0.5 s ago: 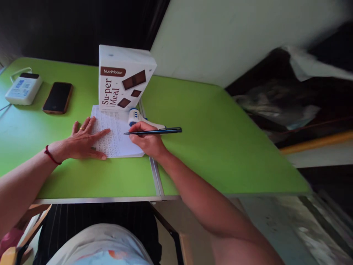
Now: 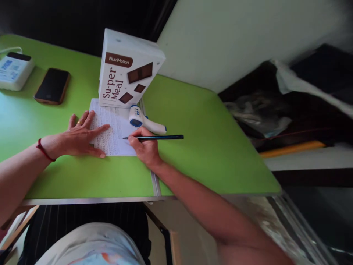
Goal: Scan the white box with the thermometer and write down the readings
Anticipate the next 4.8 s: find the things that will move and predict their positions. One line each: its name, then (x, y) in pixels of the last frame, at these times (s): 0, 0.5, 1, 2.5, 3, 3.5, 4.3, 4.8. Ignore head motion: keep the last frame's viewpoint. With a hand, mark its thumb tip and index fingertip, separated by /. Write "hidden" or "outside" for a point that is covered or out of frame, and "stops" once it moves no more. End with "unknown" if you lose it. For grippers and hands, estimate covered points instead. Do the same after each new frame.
white and blue infrared thermometer: (146, 122) (146, 122) (146, 122) (146, 122) (146, 122) (146, 122) (146, 122) (138, 120)
black pen: (154, 138) (150, 141) (151, 142) (154, 141) (154, 141) (153, 141) (133, 155) (128, 165)
right hand: (129, 137)/(131, 141) (125, 139)/(128, 143) (125, 140)/(129, 144) (129, 139)/(132, 143) (130, 139)/(133, 144) (129, 138)/(131, 143) (134, 141)/(120, 141) (138, 129)/(136, 116)

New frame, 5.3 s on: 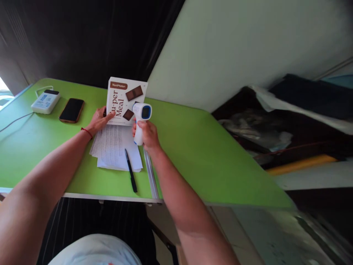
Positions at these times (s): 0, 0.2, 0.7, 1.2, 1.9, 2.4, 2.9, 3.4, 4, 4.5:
white and blue infrared thermometer: (141, 120) (134, 126) stops
left hand: (116, 112)/(114, 113) (116, 113)/(113, 114) (116, 118)/(113, 114) stops
right hand: (136, 121)/(135, 124) (128, 124)/(130, 129) stops

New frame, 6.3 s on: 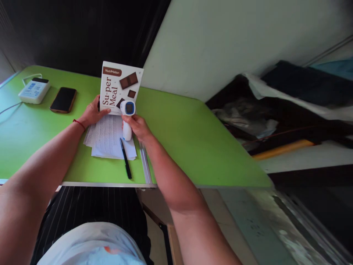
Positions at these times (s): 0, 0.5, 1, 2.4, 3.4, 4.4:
white and blue infrared thermometer: (127, 116) (140, 126) (143, 129) stops
black pen: (125, 158) (125, 158) (127, 160) (139, 147) stops
left hand: (110, 111)/(106, 99) (104, 111)/(99, 91) (106, 130)/(100, 108) (110, 155)/(113, 158) stops
right hand: (121, 116)/(124, 121) (135, 133)/(139, 128) (119, 149)/(122, 145) (119, 144)/(120, 147) stops

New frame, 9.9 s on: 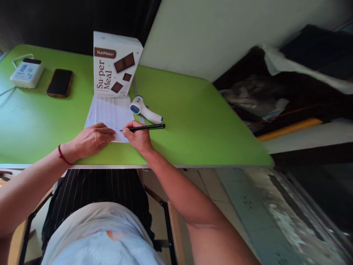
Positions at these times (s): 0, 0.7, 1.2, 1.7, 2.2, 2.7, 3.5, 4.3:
white and blue infrared thermometer: (145, 111) (145, 111) (145, 111) (139, 109) (146, 87) (122, 96) (119, 96) (119, 97)
black pen: (143, 128) (131, 136) (127, 138) stops
left hand: (112, 139)/(114, 140) (98, 111)/(90, 112) unknown
right hand: (122, 128)/(124, 132) (127, 128)/(118, 125) (130, 128)/(117, 124) (140, 107)/(147, 103) (135, 91)/(136, 95) (115, 92)/(118, 103) (112, 96)/(115, 106) (111, 96)/(115, 107)

